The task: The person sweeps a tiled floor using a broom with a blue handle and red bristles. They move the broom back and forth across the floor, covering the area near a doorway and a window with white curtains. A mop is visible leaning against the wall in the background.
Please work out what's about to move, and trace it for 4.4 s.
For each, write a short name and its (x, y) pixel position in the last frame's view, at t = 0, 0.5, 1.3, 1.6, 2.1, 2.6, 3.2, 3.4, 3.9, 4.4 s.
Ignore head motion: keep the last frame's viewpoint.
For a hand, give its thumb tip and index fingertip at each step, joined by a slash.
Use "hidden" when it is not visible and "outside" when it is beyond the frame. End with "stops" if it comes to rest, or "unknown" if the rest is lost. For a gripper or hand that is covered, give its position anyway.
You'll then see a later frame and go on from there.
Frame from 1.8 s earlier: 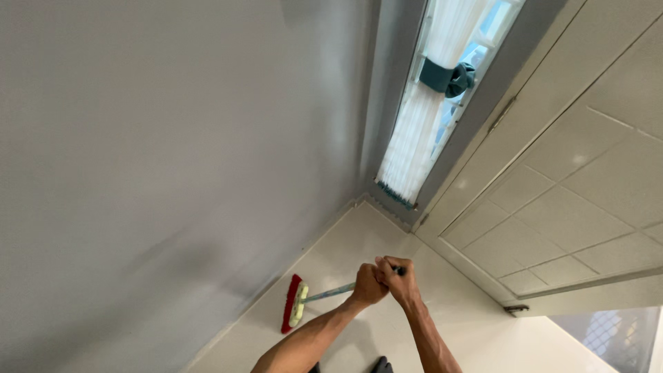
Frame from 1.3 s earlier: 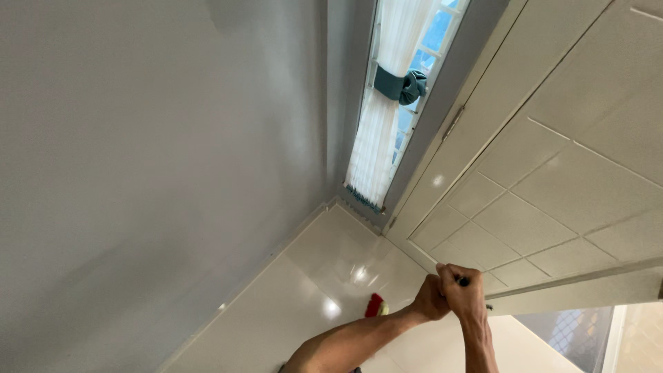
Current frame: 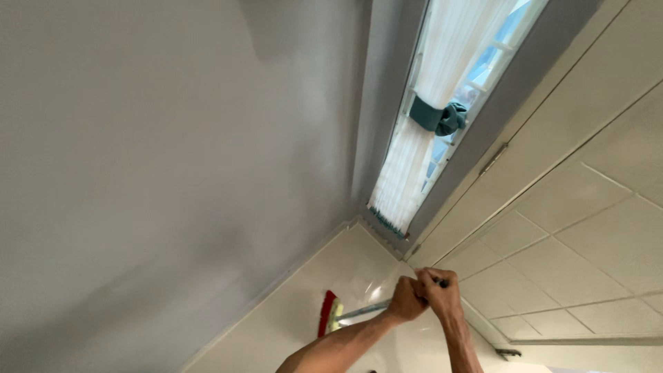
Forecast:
broom with blue handle and red bristles: (338, 318) (401, 338) (222, 317) (299, 283) (421, 285) (343, 267) (237, 289) (270, 268) (380, 207) (447, 232)
left hand: (430, 293)/(421, 303) (471, 294)/(468, 290) (318, 270)/(313, 279) (381, 255)/(373, 263) (505, 276)/(496, 280) (418, 230)/(415, 231) (314, 243)/(313, 249) (350, 226)/(346, 233) (470, 204)/(461, 206) (543, 247)/(535, 248)
right hand: (419, 270)/(423, 289) (450, 258)/(451, 277) (296, 253)/(306, 270) (366, 237)/(370, 253) (492, 242)/(493, 261) (391, 198)/(401, 217) (290, 223)/(300, 236) (328, 207)/(337, 221) (461, 184)/(470, 200) (557, 211)/(561, 229)

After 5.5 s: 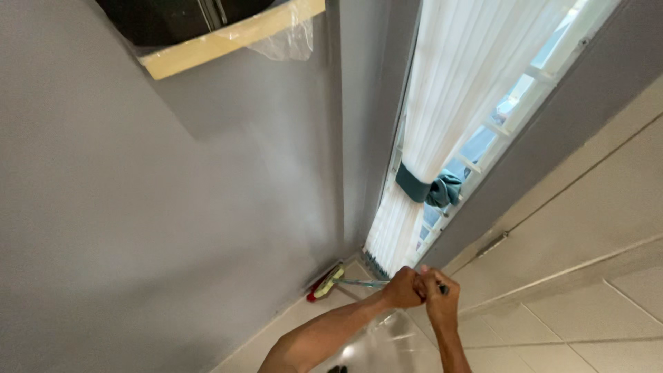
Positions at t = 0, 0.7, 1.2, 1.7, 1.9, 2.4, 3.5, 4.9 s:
broom with blue handle and red bristles: (334, 281) (381, 301) (446, 362) (341, 349) (304, 331) (384, 371) outside outside
left hand: (426, 294)/(421, 294) (478, 309)/(469, 310) (535, 365)/(528, 367) (434, 333)/(429, 333) (400, 333)/(396, 332) (483, 354)/(473, 356) outside outside
right hand: (424, 266)/(424, 288) (476, 279)/(478, 302) (532, 326)/(532, 353) (424, 304)/(426, 329) (389, 310)/(393, 332) (469, 325)/(476, 349) (309, 356)/outside (392, 361)/outside

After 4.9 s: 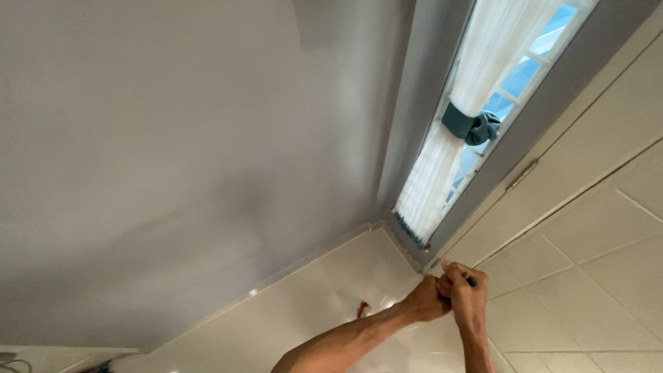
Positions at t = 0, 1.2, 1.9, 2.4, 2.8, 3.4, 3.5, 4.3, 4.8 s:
broom with blue handle and red bristles: (366, 312) (420, 353) (228, 348) outside outside outside outside outside outside
left hand: (454, 299)/(450, 303) (506, 347)/(495, 349) (318, 322)/(315, 327) (321, 341)/(314, 350) outside outside outside outside outside
right hand: (447, 263)/(450, 285) (492, 312)/(493, 334) (304, 299)/(309, 321) (302, 322)/(303, 343) (417, 355)/outside (321, 368)/outside (283, 370)/outside outside outside

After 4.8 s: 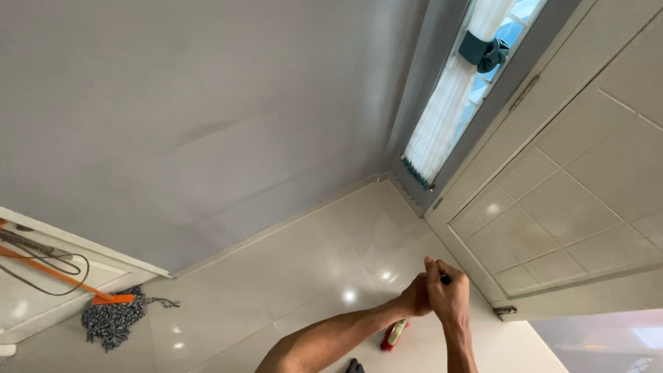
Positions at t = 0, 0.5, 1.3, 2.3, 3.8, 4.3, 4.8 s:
broom with blue handle and red bristles: (396, 332) (246, 308) (256, 321) (264, 357) outside outside outside
left hand: (444, 295)/(441, 293) (327, 282)/(317, 286) (351, 303)/(349, 309) (333, 322)/(326, 328) (407, 360)/(404, 356) outside outside
right hand: (430, 259)/(430, 282) (296, 256)/(306, 281) (342, 278)/(338, 298) (302, 314)/(309, 344) (375, 341)/(385, 372) outside outside

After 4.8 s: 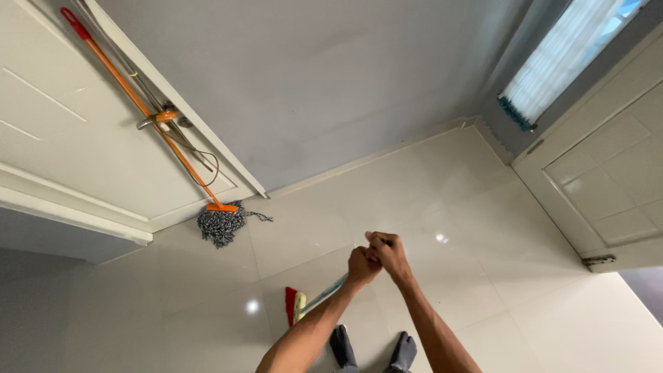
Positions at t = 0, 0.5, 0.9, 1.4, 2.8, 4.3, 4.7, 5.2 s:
broom with blue handle and red bristles: (300, 312) (460, 304) (448, 304) (286, 314) outside outside outside outside
left hand: (385, 257)/(376, 266) (517, 241)/(506, 249) (518, 250)/(512, 249) (366, 258)/(358, 268) (495, 333)/(487, 332) outside outside outside
right hand: (369, 233)/(374, 252) (503, 213)/(508, 236) (513, 213)/(520, 239) (362, 241)/(365, 261) (487, 329)/(492, 359) outside outside outside

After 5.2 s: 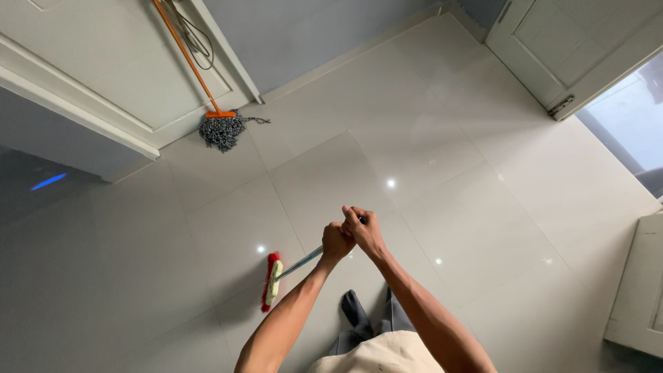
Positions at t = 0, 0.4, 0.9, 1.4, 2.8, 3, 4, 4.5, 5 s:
broom with blue handle and red bristles: (277, 279) (361, 250) (393, 258) (282, 331) outside outside outside outside outside
left hand: (360, 229)/(350, 238) (443, 215)/(428, 224) (467, 232)/(454, 234) (371, 263)/(373, 265) (529, 326)/(519, 328) (461, 329)/(461, 332) (634, 330)/(619, 340) (601, 359)/(590, 362) outside
right hand: (345, 206)/(348, 226) (428, 186)/(430, 209) (448, 202)/(452, 231) (366, 246)/(371, 266) (540, 344)/(555, 370) (474, 337)/(483, 359) (643, 341)/(662, 365) outside outside

